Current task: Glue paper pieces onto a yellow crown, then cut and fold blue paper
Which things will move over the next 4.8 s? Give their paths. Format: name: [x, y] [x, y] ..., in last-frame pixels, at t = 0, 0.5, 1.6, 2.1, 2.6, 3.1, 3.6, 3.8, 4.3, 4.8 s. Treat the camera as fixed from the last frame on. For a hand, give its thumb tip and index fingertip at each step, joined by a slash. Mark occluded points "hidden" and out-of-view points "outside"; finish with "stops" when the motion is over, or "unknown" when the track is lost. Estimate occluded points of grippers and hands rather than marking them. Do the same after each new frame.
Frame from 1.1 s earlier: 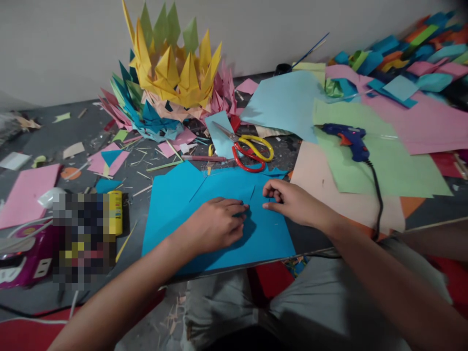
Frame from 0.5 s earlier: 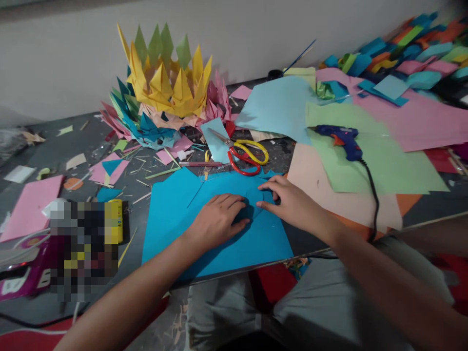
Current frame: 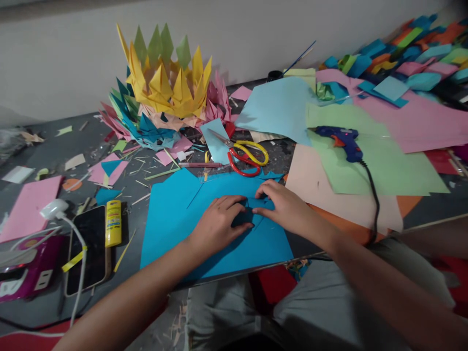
left hand: [250, 226]/[246, 215] [248, 221]/[245, 209] [247, 217]/[249, 203] [247, 218]/[248, 200] [248, 218]/[247, 200] [249, 225]/[248, 203] [249, 221]/[249, 215] [254, 225]/[251, 216] [253, 225]/[251, 219] [249, 239]/[249, 233]
right hand: [254, 207]/[256, 200] [256, 204]/[255, 203] [257, 215]/[248, 213] [260, 211]/[255, 210] [267, 208]/[260, 209] [256, 218]/[249, 210] [261, 222]/[258, 223] [258, 217]/[258, 218] [257, 214]/[260, 216] [261, 214]/[265, 213]

